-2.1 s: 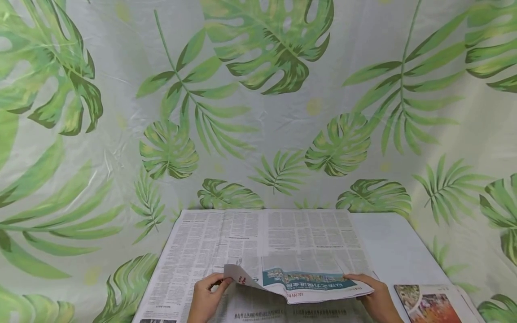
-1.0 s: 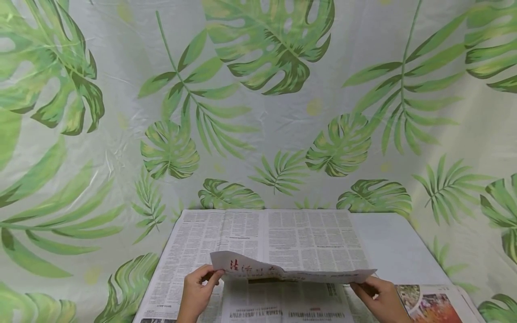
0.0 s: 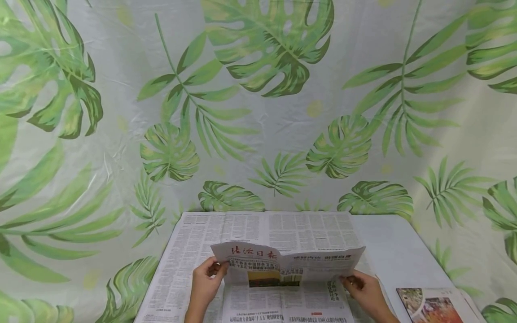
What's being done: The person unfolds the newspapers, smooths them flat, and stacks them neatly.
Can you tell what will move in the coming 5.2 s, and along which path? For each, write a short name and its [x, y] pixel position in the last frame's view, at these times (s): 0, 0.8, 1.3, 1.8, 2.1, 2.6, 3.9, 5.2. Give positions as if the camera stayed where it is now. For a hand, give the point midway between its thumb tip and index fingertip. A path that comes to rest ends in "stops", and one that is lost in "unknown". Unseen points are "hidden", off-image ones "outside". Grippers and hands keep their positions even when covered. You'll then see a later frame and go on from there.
newspaper with red masthead: [284, 286] [284, 284] [284, 285] [284, 284] [285, 285] [286, 284] [281, 274] [281, 274]
left hand: [232, 260] [234, 265] [234, 269] [235, 272] [235, 272] [235, 266] [235, 272] [248, 277]
right hand: [341, 274] [339, 277] [339, 280] [340, 280] [342, 279] [341, 276] [338, 288] [335, 300]

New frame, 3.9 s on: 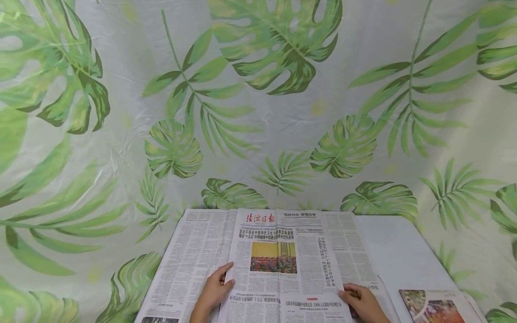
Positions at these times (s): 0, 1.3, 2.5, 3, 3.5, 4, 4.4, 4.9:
left hand: [237, 270] [250, 275] [311, 284] [323, 284] [327, 286] [325, 285] [319, 283] [308, 272]
right hand: [340, 288] [337, 300] [334, 294] [330, 291] [326, 296] [324, 300] [325, 299] [329, 291]

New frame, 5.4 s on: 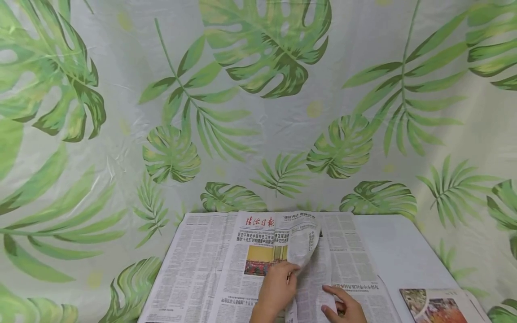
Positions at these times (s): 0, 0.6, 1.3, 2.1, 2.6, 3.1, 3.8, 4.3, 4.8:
newspaper with red masthead: [275, 275] [280, 273] [285, 272] [288, 271] [285, 271] [280, 271] [272, 271] stops
left hand: [300, 270] [294, 265] [273, 260] [255, 260] [238, 259] [225, 260] [212, 269] [202, 279] [193, 289]
right hand: [324, 294] [329, 291] [340, 288] [350, 285] [354, 289] [355, 291] [359, 292] [366, 295] [372, 298]

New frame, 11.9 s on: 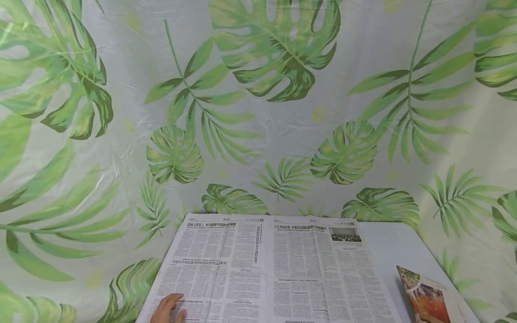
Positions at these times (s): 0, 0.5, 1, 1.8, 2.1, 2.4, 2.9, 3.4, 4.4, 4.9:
folded newspaper with colorful flower photos: hidden [415, 289] [388, 279] [355, 271] [345, 271] [333, 272] [322, 276] [318, 281] stops
left hand: [190, 302] [194, 301] [201, 297] [214, 295] [220, 295] [225, 294] [238, 291] [265, 290] [294, 285] [300, 289]

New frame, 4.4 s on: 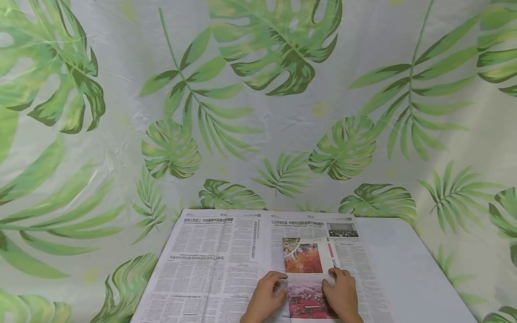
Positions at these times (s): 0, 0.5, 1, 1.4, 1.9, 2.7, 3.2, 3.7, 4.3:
left hand: [291, 281] [298, 285] [301, 288] [305, 289] [313, 293] [329, 295] [323, 291] [315, 286] [303, 275]
right hand: [329, 274] [348, 281] [347, 285] [346, 278] [339, 281] [327, 288] [329, 288] [333, 283] [334, 287]

